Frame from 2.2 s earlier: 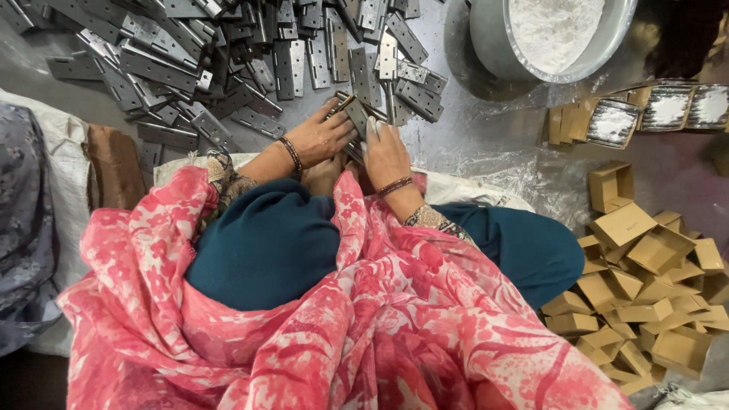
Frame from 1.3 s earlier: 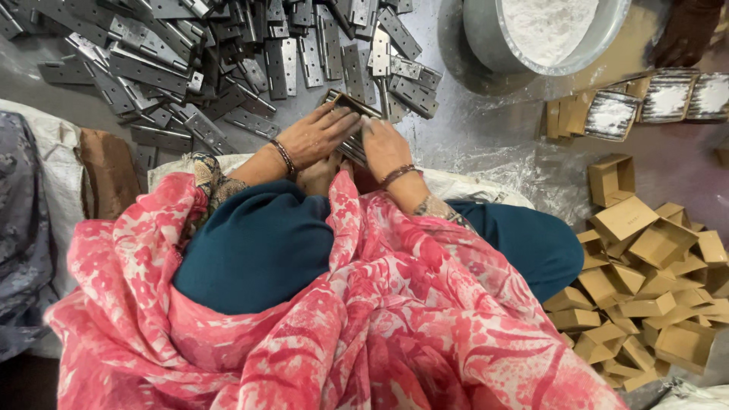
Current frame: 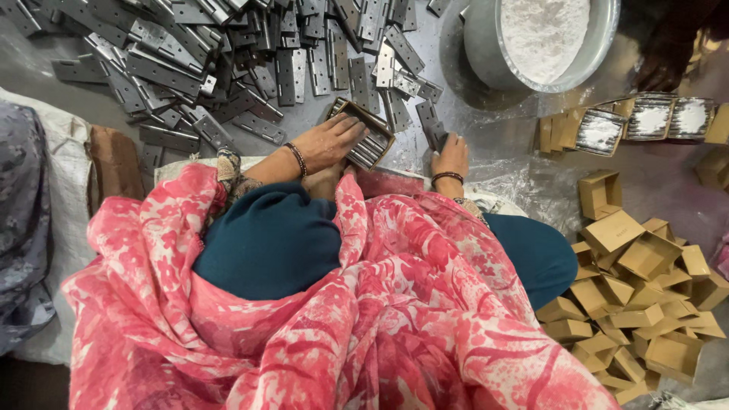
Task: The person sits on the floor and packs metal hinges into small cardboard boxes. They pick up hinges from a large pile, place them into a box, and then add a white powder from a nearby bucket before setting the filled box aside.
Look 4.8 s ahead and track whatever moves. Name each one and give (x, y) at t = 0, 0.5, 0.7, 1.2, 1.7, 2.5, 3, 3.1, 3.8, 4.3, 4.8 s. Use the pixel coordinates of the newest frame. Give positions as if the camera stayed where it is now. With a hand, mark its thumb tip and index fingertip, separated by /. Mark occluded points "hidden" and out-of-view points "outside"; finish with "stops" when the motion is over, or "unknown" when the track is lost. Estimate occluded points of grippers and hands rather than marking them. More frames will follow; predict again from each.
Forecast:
cardboard box of hinges: (359, 133) (355, 129) (354, 130) (358, 139) (350, 145) (350, 139) (349, 140) (349, 141) stops
steel hinge: (434, 129) (363, 114) (356, 111) hidden hidden hidden hidden hidden hidden hidden hidden
steel hinge: (429, 121) (431, 120) (431, 120) (427, 120) (430, 141) (404, 143) (378, 152) (363, 160) (345, 157) hidden hidden
left hand: (342, 151)/(365, 129) (342, 150)/(359, 134) (343, 150)/(355, 137) (355, 130)/(361, 110) (351, 128)/(353, 116) (348, 127)/(352, 113) (348, 127)/(356, 113) (349, 127)/(356, 113) (348, 127)/(355, 113) (343, 127)/(365, 115) (350, 127)/(366, 104)
right hand: (434, 154)/(448, 138) (384, 131)/(385, 122) (373, 124)/(372, 118) (423, 129)/(432, 115) (423, 154)/(437, 146) (409, 156)/(412, 144) (390, 167)/(390, 152) (379, 174)/(379, 158) (366, 187)/(362, 171) (364, 185)/(363, 170) (388, 163)/(385, 144)

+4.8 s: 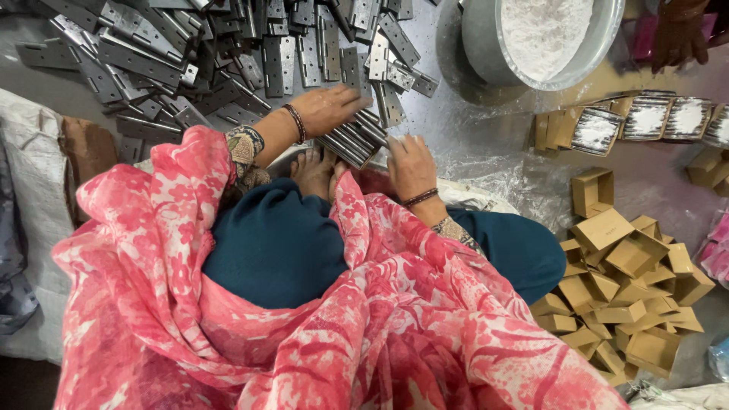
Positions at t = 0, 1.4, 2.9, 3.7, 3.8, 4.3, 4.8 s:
cardboard box of hinges: (353, 136) (348, 130) (366, 116) (370, 122) (366, 117) (451, 120) (526, 131)
left hand: (351, 118)/(368, 95) (339, 117)/(343, 95) (286, 127)/(290, 109) (290, 134)/(299, 117) (289, 133)/(299, 116) (281, 131)/(293, 115) (282, 131)/(293, 114)
right hand: (390, 156)/(388, 137) (373, 144)/(381, 128) (500, 61)/(507, 51) (361, 140)/(355, 93) (357, 140)/(345, 86) (441, 138)/(451, 89) (516, 143)/(508, 115)

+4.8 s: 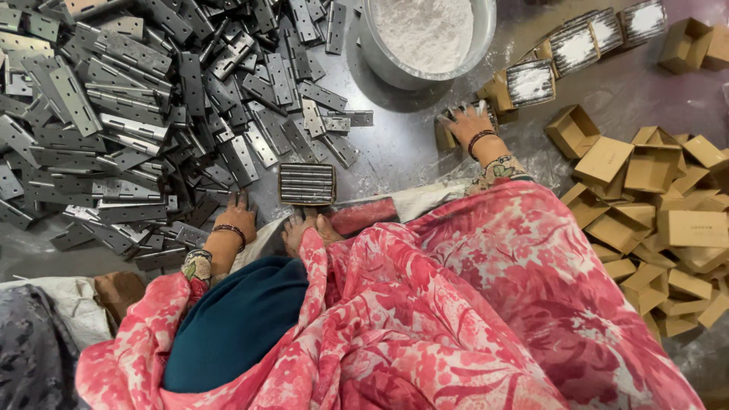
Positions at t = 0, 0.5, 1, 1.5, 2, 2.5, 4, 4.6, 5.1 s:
cardboard box of hinges: (306, 184) (306, 184) (306, 184) (303, 184) (309, 175) (422, 138) (491, 101) stops
cardboard box of hinges: hidden hidden hidden hidden hidden (316, 179) (316, 179) (321, 179) (315, 135)
left hand: (249, 224)/(255, 204) (249, 226)/(256, 208) (255, 222)/(255, 206) (254, 221)/(257, 205) (255, 218)/(259, 202) (252, 217)/(259, 196) (256, 220)/(257, 203) (262, 218)/(266, 203) (259, 183)/(264, 159)
right hand: (462, 137)/(442, 117) (429, 65)/(425, 52) (369, 115)/(370, 100) (313, 200)/(297, 179) (305, 199)/(276, 163) (422, 164)/(395, 132) (333, 161)/(326, 154) (320, 198)/(297, 168) (316, 158)/(290, 125)

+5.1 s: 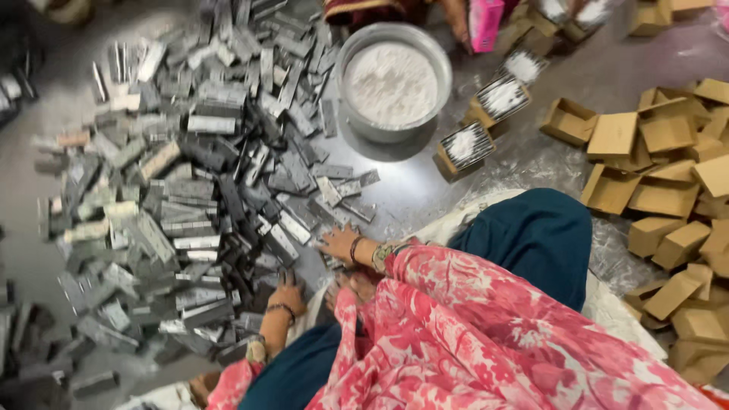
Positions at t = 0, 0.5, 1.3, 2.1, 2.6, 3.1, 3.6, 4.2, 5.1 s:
cardboard box of hinges: (338, 247) (413, 188) (459, 162) stops
small open cardboard box: (568, 122) (568, 122) (542, 110) (371, 193) (309, 286) (316, 290) (319, 286) stops
steel hinge: hidden hidden hidden (347, 232) (337, 239) (380, 231) (316, 297) (332, 297) hidden
steel hinge: hidden hidden hidden hidden hidden (351, 240) (351, 240) (344, 239) (315, 295)
left hand: (306, 304)/(304, 282) (324, 307)/(324, 289) (327, 321)/(327, 295) (287, 279)/(282, 259) (313, 317)/(314, 300) (318, 320)/(317, 313) (316, 317)/(314, 311) (317, 305)/(313, 297) (300, 308)/(291, 301)
right hand: (346, 265)/(316, 247) (423, 212)/(388, 189) (523, 131)/(525, 116) (395, 224)/(387, 217) (343, 250)/(341, 239) (378, 232)/(384, 222) (325, 293)/(324, 292) (351, 250)/(345, 228) (328, 291)/(328, 289)

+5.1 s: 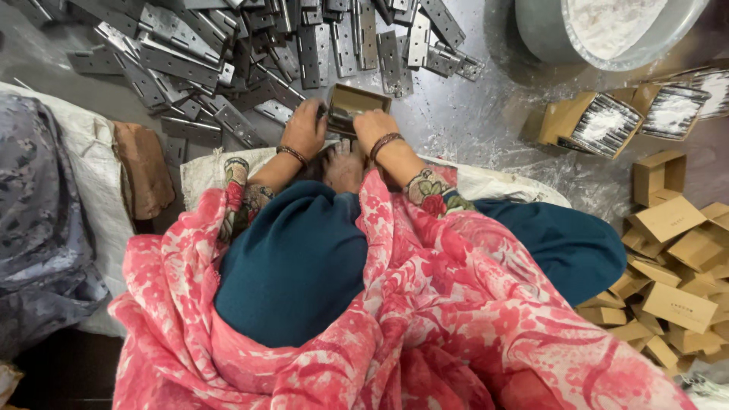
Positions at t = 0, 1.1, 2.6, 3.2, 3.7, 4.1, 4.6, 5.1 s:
small open cardboard box: (358, 110) (355, 115) (356, 111) (349, 119) stops
steel hinge: (342, 117) (336, 127) (359, 129) (354, 135) hidden hidden hidden hidden
steel hinge: hidden hidden (442, 63) (423, 81) (415, 83) (406, 95) (363, 134) hidden
steel hinge: (391, 63) (391, 63) (391, 63) (391, 63) (391, 63) (391, 63) (391, 63) (408, 80)
steel hinge: hidden hidden hidden hidden hidden hidden (396, 73) (403, 90)
left hand: (323, 119)/(319, 103) (324, 113)/(319, 98) (338, 141)/(348, 120) (336, 139)/(338, 129) (332, 147)/(344, 126) (335, 143)/(344, 124) stops
right hand: (361, 126)/(359, 124) (353, 136)/(356, 136) (447, 85)/(443, 68) (427, 105)/(440, 83) (416, 108)/(428, 90) (406, 112)/(412, 111) (372, 108)/(373, 107) (416, 107)/(422, 79)

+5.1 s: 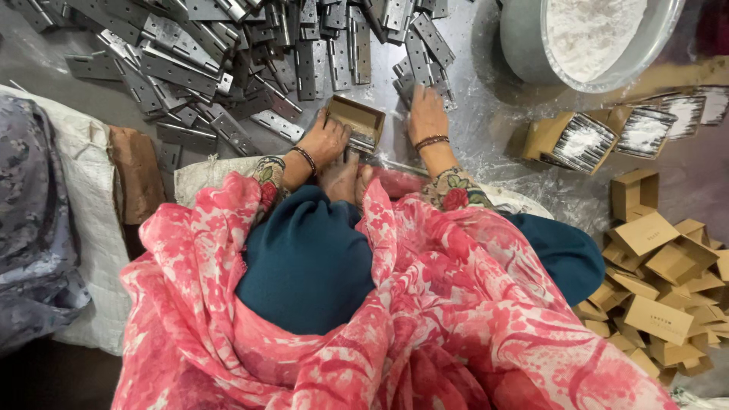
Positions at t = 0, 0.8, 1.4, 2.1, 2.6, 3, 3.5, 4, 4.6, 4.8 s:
steel hinge: (408, 87) (359, 136) hidden hidden hidden hidden hidden hidden hidden hidden
steel hinge: (418, 59) (418, 59) (428, 97) (398, 94) (365, 134) hidden hidden hidden hidden hidden
steel hinge: (404, 95) (422, 92) (422, 92) hidden hidden (431, 118) (369, 121) hidden hidden hidden
steel hinge: (442, 89) (442, 89) (442, 89) (442, 89) (442, 89) (442, 89) (442, 89) (460, 103) (365, 107) (359, 109)
left hand: (340, 141)/(346, 123) (343, 139)/(353, 122) stops
right hand: (415, 112)/(421, 86) (374, 124)/(372, 123) (423, 127)/(429, 99) (404, 115)/(408, 104) (397, 122)/(402, 111) (430, 121)/(437, 116) (384, 119)/(381, 114) (455, 122)/(469, 112) (387, 122)/(387, 114) (372, 127)/(372, 123)

